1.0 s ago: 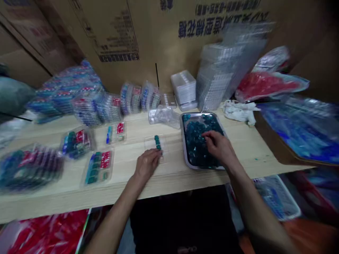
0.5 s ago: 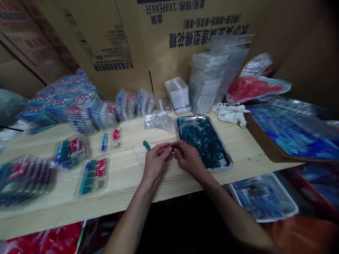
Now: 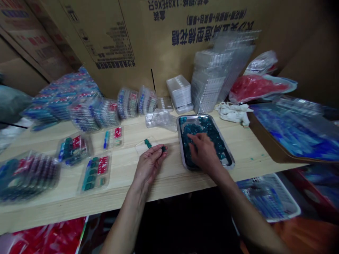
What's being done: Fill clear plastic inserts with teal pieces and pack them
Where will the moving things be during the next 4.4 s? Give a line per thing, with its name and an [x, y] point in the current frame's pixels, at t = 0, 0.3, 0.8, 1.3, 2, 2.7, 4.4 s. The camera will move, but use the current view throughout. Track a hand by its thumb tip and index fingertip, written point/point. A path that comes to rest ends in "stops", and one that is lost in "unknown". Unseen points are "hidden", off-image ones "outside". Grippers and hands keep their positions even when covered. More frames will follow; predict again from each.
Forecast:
clear insert with a row of teal pieces: [145, 148] [145, 148] [145, 148] [146, 152] [143, 155] [146, 178] [101, 142]
small teal piece: [164, 149] [166, 156] [164, 166] [151, 156] [156, 160] [157, 180] [111, 147]
left hand: [165, 150]/[163, 146] [167, 157]/[167, 151] [164, 168]/[164, 162] [152, 157]/[154, 156] [159, 167]/[162, 165] [172, 210]/[163, 191] [104, 143]/[102, 141]
right hand: [191, 145]/[187, 137] [169, 159]/[169, 159] [168, 169]/[164, 168] [170, 162]/[164, 152] [170, 168]/[162, 159] [172, 166]/[169, 158] [108, 139]/[112, 139]

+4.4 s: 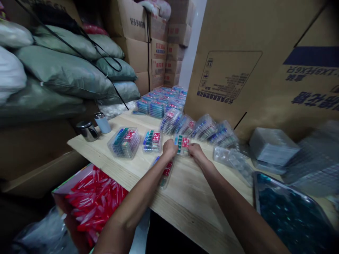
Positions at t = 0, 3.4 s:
left hand: [176, 145]/[174, 142] [169, 147]/[171, 144]

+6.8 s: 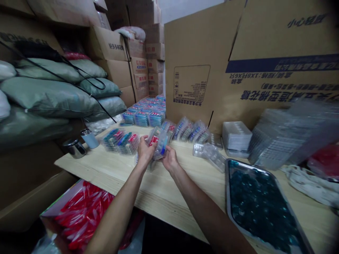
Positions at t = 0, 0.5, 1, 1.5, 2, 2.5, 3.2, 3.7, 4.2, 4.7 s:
tall stack of clear trays with red and blue items: [151, 146] [149, 153] stops
clear tray with red and blue items: [164, 140] [182, 160] [181, 159] [185, 163] [177, 154] stops
empty clear plastic insert: hidden hidden hidden [189, 155] [200, 183] [199, 185] [207, 195] [213, 189] [205, 190] [205, 190]
small teal piece: hidden hidden hidden hidden hidden hidden hidden [259, 192] [243, 183] [211, 164]
left hand: [156, 143]/[149, 136] [180, 158]/[175, 153] [176, 159]/[173, 154] [181, 158]/[175, 148] [178, 165]/[183, 156] [178, 164]/[184, 154] [210, 201]/[211, 195] [220, 187]/[221, 185] [247, 183]/[244, 181] [215, 166]/[210, 160]

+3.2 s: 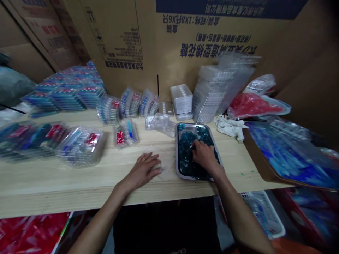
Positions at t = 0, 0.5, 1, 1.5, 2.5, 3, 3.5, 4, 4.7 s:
small teal piece: hidden [196, 148] [183, 146] [155, 138] [150, 158] [148, 164] [147, 161] stops
left hand: [160, 172]/[162, 165] [163, 158]/[165, 156] [184, 146]/[184, 144] [158, 139]/[155, 135] [149, 158]/[151, 156] [145, 167]/[152, 162] [145, 165]/[148, 163] [145, 163]/[146, 165] [144, 162]/[144, 165]
right hand: [195, 150]/[194, 146] [196, 149]/[196, 146] [186, 153]/[184, 144] [188, 155]/[183, 150] [150, 160]/[153, 161] [152, 164]/[151, 165] [152, 162]/[150, 163] stops

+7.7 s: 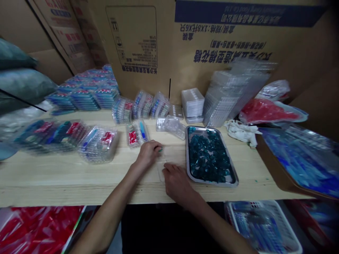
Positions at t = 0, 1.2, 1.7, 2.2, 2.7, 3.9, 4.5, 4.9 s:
empty clear plastic insert: [166, 162] [166, 163] [166, 164] [166, 163] [165, 162] [166, 161] [165, 169] hidden
small teal piece: [160, 149] [160, 154] [160, 154] [160, 153] hidden [155, 146] [158, 157] [161, 159]
left hand: [160, 148]/[162, 149] [159, 154]/[162, 153] [160, 155]/[164, 152] [161, 152]/[162, 153] [159, 157]/[164, 156] [156, 146]/[155, 144] [159, 157]/[157, 154] [160, 160]/[162, 159]
right hand: [169, 178]/[164, 177] [167, 180]/[161, 174] [167, 180]/[160, 175] [166, 180]/[161, 173] [165, 180]/[161, 172] [170, 178]/[162, 170] [161, 162]/[161, 160] [163, 163]/[162, 161]

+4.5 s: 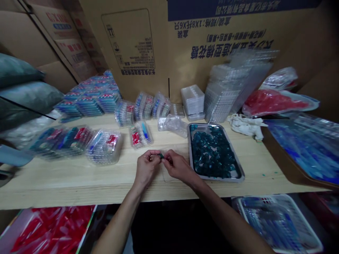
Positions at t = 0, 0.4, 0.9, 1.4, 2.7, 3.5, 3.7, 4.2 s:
empty clear plastic insert: [168, 168] hidden hidden hidden [171, 158] [169, 166] [169, 166] [169, 161]
small teal piece: [161, 156] [164, 158] [167, 158] [166, 159] [166, 147] [169, 162] [162, 153] [168, 148]
left hand: [161, 156]/[159, 153] [162, 159]/[164, 158] [165, 159]/[168, 153] [164, 159]/[164, 156] [165, 149]/[165, 145] [169, 163]/[170, 158] [162, 154]/[162, 150] [168, 149]/[170, 150]
right hand: [164, 161]/[163, 159] [166, 162]/[165, 160] [169, 160]/[167, 159] [170, 161]/[168, 162] [167, 181]/[162, 179] [172, 162]/[170, 162] [170, 165]/[168, 161] [171, 171]/[166, 167]

